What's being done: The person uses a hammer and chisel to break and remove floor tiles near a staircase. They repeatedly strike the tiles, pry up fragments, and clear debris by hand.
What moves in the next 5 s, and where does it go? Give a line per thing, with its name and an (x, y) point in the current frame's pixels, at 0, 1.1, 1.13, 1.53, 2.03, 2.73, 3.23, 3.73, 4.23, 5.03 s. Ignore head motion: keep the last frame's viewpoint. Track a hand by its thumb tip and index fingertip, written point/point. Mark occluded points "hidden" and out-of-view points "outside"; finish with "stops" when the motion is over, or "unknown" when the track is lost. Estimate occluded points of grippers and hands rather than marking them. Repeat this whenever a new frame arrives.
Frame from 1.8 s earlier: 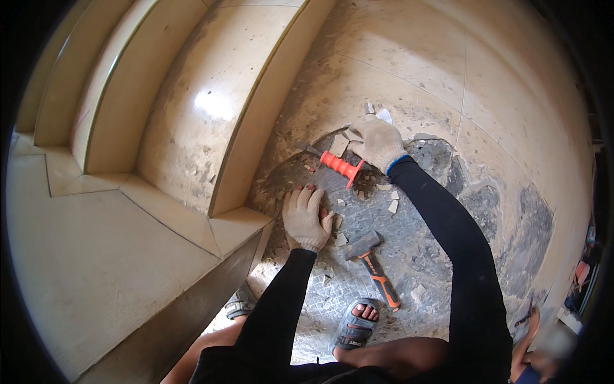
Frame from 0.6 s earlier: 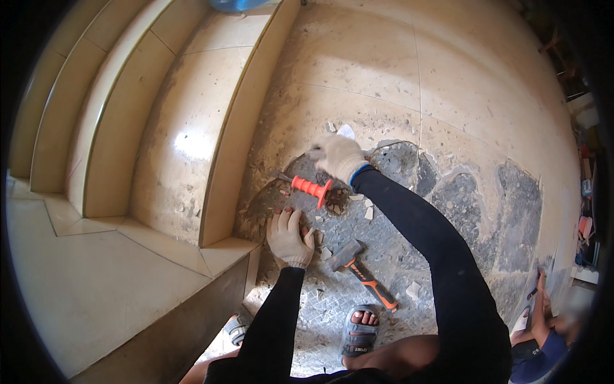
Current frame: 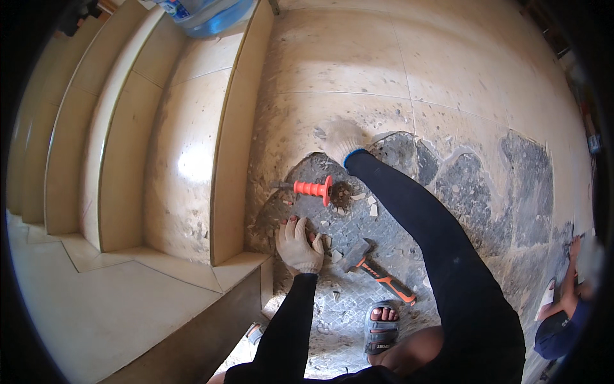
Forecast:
chisel with orange grip and guard: (308, 189) (308, 189) (308, 189) (308, 189) (316, 206) (344, 251) (316, 244) (315, 244) (297, 238) (297, 235)
hammer with orange and black handle: (375, 272) (375, 272) (375, 272) (371, 267) (361, 267) (391, 277) (389, 277) (387, 270) (351, 272) (406, 253)
left hand: (316, 236)/(303, 218) (313, 236)/(302, 220) (313, 236)/(302, 220) (310, 207)/(302, 185) (316, 207)/(319, 196) (345, 258)/(348, 245) (322, 247)/(316, 237) (326, 246)/(320, 238) (308, 239)/(306, 228) (312, 234)/(307, 223)
right hand: (319, 141)/(321, 129) (429, 352)/(434, 347) (427, 348)/(433, 342) (381, 284)/(392, 270) (361, 281)/(373, 272) (375, 284)/(379, 290) (382, 285)/(388, 288) (378, 275)/(381, 278) (335, 272)/(340, 276) (373, 265)/(371, 272)

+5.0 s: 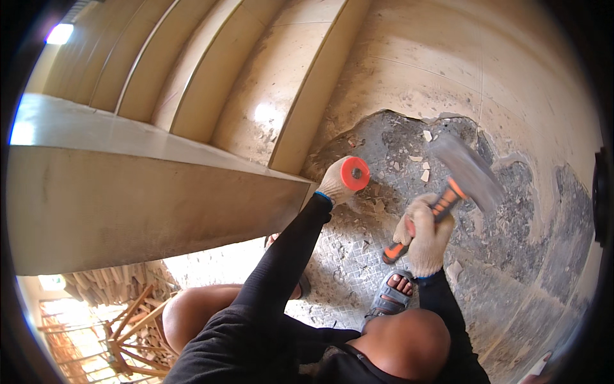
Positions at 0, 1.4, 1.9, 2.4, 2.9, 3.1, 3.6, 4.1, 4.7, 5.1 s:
chisel with orange grip and guard: (351, 175) (365, 176) (361, 181) (366, 198) (363, 182) (358, 177) (346, 158) (355, 166) (359, 175) (355, 171)
hammer with orange and black handle: (442, 204) (399, 209) (390, 214) (409, 222) (413, 224) (422, 210) (380, 191) (388, 191) (426, 181) (431, 180)
left hand: (365, 179)/(364, 169) (370, 179)/(367, 171) (369, 187)/(367, 178) (371, 202)/(370, 195) (365, 185)/(366, 177) (364, 181)/(362, 173) (359, 160)/(356, 154) (362, 169)/(359, 163) (364, 179)/(361, 173) (361, 174)/(358, 165)
right hand: (410, 209)/(406, 219) (385, 208)/(387, 220) (376, 218)/(382, 232) (394, 225)/(398, 235) (399, 226)/(402, 239) (409, 213)/(411, 223) (373, 194)/(377, 205) (376, 194)/(382, 205) (407, 187)/(403, 199) (415, 186)/(414, 201)

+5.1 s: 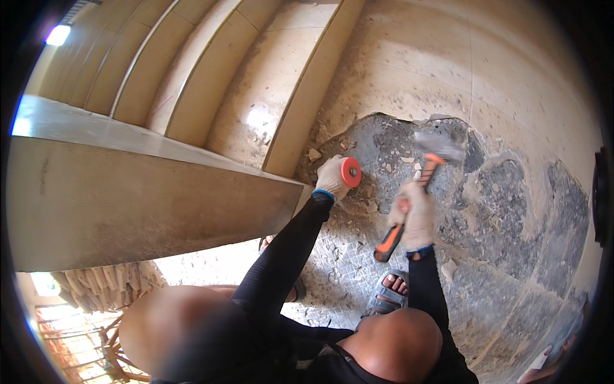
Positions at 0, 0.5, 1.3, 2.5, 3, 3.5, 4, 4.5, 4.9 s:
chisel with orange grip and guard: (347, 173) (345, 173) (342, 172) (344, 174) (346, 175) (344, 182) (335, 163) (338, 175) (326, 162)
hammer with orange and black handle: (423, 180) (433, 187) (383, 200) (431, 196) (404, 201) (389, 216) (403, 217) (401, 217) (421, 171)
left hand: (354, 176)/(351, 168) (353, 173)/(349, 168) (348, 174)/(344, 166) (345, 177)/(345, 166) (348, 179)/(346, 168) (344, 185)/(345, 172) (341, 167)/(337, 159) (344, 175)/(339, 165) (330, 162)/(322, 157)
right hand: (407, 186)/(406, 201) (411, 190)/(408, 207) (368, 203)/(373, 218) (409, 195)/(407, 211) (383, 202)/(382, 215) (374, 221)/(381, 231) (388, 221)/(394, 231) (386, 224)/(391, 233) (399, 178)/(397, 189)

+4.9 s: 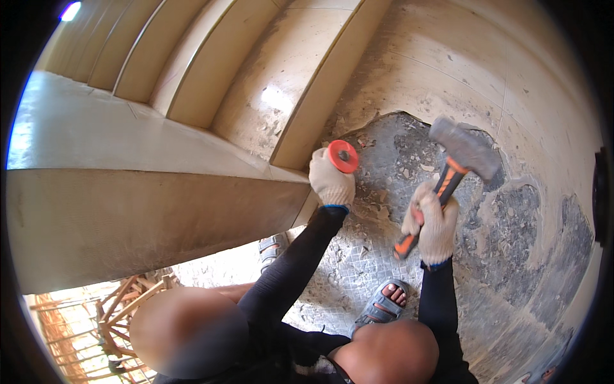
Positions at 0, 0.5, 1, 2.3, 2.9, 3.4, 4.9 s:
chisel with orange grip and guard: (340, 158) (339, 158) (356, 172) (368, 175) (363, 188) (367, 227) (367, 226)
hammer with orange and black handle: (443, 189) (414, 173) (435, 204) (430, 208) (430, 221) (403, 227) (403, 227)
small beige tile chunk: (328, 148) (328, 148) (328, 148) (328, 148) (328, 148) (328, 148) (448, 224)
left hand: (345, 159)/(337, 152) (344, 157)/(341, 151) (362, 173)/(356, 159) (369, 180)/(372, 169) (361, 190)/(365, 180) (372, 242)/(383, 231) (371, 245)/(382, 235)
right hand: (418, 193)/(415, 204) (387, 182)/(392, 191) (421, 207)/(424, 223) (408, 202)/(407, 219) (409, 214)/(410, 227) (400, 227)/(413, 219) (435, 234)/(442, 225)

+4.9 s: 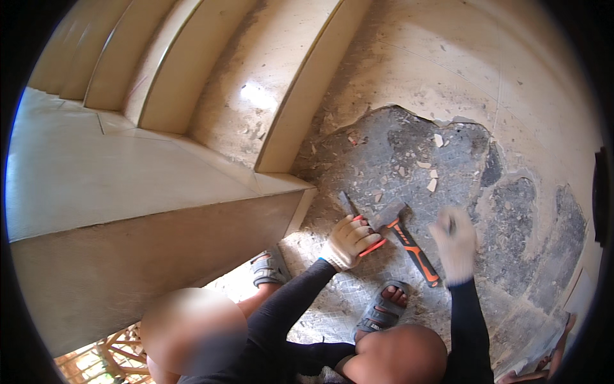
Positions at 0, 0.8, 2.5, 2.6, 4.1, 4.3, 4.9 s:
chisel with orange grip and guard: (362, 228) (354, 228) (335, 154) (336, 155) (338, 152) (341, 158) (354, 176)
hammer with orange and black handle: (405, 239) (410, 246) (443, 222) (399, 205) (546, 231) (382, 199) (461, 218)
left hand: (366, 246)/(378, 236) (360, 237)/(367, 228) (337, 155)/(335, 145) (338, 153)/(337, 144) (342, 153)/(338, 143) (349, 163)/(347, 154) (351, 177)/(355, 165)
right hand: (434, 233)/(441, 224) (414, 272)/(427, 255) (400, 196)/(394, 202) (385, 200)/(384, 205) (498, 199)/(479, 211) (370, 205)/(376, 213) (437, 227)/(436, 234)

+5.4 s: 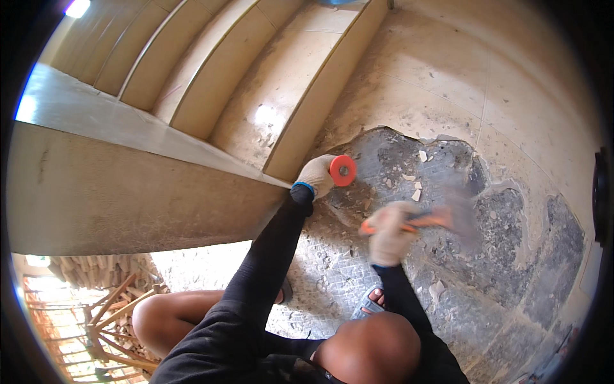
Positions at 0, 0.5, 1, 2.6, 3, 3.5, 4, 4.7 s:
chisel with orange grip and guard: (339, 171) (349, 193) (361, 233) stops
hammer with orange and black handle: (427, 220) (448, 199) (398, 226) (394, 200) stops
pointed beige tile shard: hidden (329, 149) (329, 149) (329, 149) (325, 146) (329, 139) (337, 165) hidden
left hand: (338, 175)/(342, 163) (344, 196)/(352, 185) (348, 252)/(351, 227) (353, 261)/(352, 236) (351, 258)/(352, 234) (348, 256)/(351, 232) (349, 253)/(351, 230) (347, 242)/(343, 218)
right hand: (388, 208)/(382, 216) (416, 208)/(413, 217) (401, 238)/(409, 230) (320, 196)/(320, 186) (327, 176)/(328, 165) (320, 162)/(329, 147) (333, 173)/(341, 167) (398, 325)/(404, 318)

